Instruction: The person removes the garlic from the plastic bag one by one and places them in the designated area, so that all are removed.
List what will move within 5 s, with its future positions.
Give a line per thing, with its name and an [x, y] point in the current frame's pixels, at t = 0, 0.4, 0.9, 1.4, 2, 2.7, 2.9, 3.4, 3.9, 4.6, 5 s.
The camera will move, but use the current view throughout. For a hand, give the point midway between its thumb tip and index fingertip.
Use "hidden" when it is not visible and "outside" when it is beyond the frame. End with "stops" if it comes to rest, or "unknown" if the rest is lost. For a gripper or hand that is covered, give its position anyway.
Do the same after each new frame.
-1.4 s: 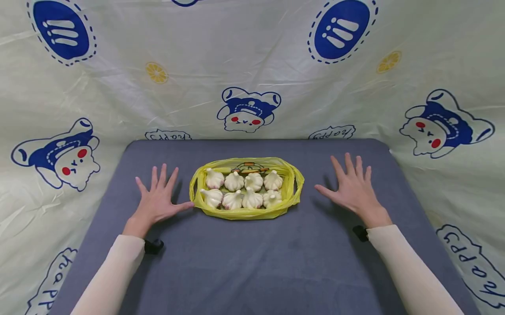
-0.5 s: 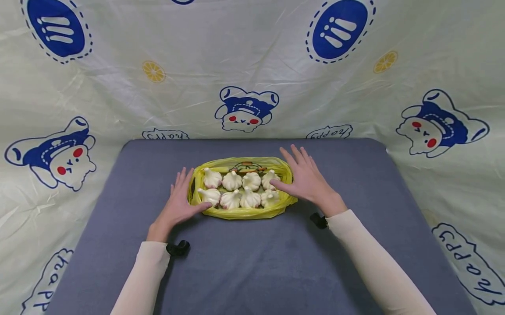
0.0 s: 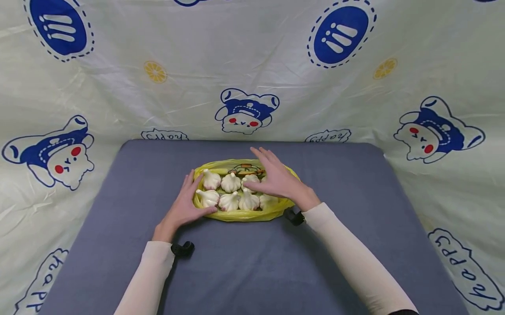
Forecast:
white garlic bulb: [211, 181] [211, 181] [211, 181] [211, 181] [210, 181] [210, 181] [210, 181] [211, 179] [215, 172] [237, 167] [262, 166]
right hand: [257, 165] [236, 162] [221, 166] [218, 173] [217, 174] [218, 176] [219, 177] [219, 174] [225, 166] [248, 162] [275, 163]

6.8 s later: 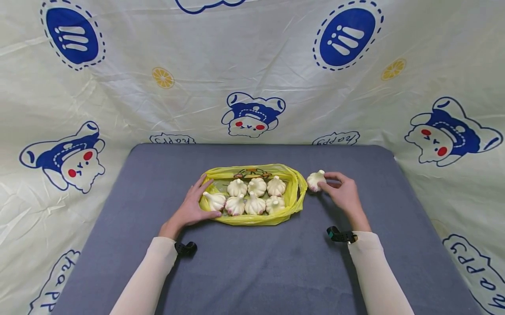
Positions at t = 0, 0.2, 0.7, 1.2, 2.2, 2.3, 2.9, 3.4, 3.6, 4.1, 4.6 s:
right hand: [329, 178] [329, 178] [328, 180] [328, 179] [327, 177] [327, 177] [327, 173] [307, 163] [291, 165] [250, 175] [227, 184]

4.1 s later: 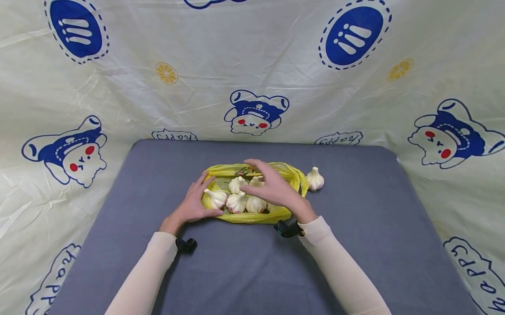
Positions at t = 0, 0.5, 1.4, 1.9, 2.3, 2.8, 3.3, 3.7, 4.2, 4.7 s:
white garlic bulb: [217, 199] [217, 199] [215, 200] [214, 200] [214, 199] [217, 196] [222, 183] [248, 172] [286, 172] [316, 168]
right hand: [252, 173] [229, 182] [220, 191] [222, 194] [223, 194] [224, 190] [234, 176] [262, 167] [299, 166] [330, 165]

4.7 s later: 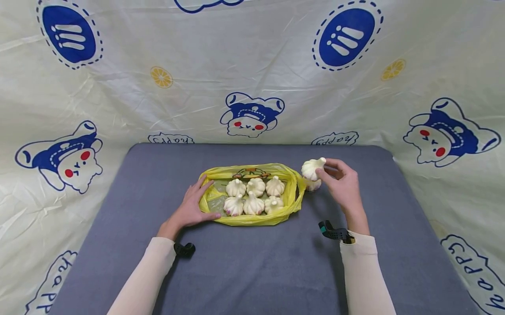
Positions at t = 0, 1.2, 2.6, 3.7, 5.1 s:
white garlic bulb: [312, 169] [331, 182] stops
right hand: [326, 165] [344, 176] [342, 170] [278, 179] [229, 200]

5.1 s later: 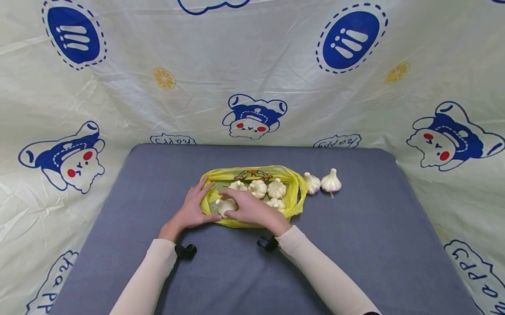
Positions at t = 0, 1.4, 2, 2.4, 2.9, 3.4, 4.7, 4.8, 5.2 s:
white garlic bulb: [227, 207] [227, 205] [239, 194] [259, 187] [285, 181] [308, 179] [352, 180] [354, 181] [356, 186]
right hand: [231, 202] [232, 202] [248, 193] [268, 185] [294, 179] [318, 178] [362, 177] [363, 177] [364, 182]

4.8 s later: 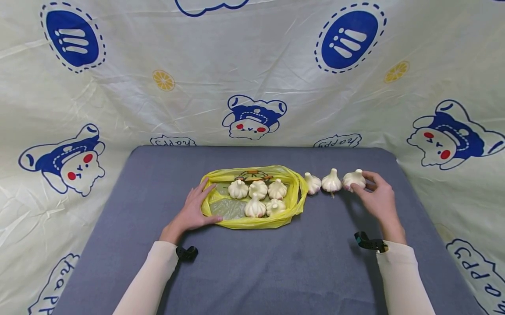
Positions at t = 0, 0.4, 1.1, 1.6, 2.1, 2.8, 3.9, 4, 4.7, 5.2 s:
right hand: [364, 177] [365, 181] [364, 182] [363, 182] [361, 180] [363, 182] [369, 179] [368, 181] [368, 178] [349, 167]

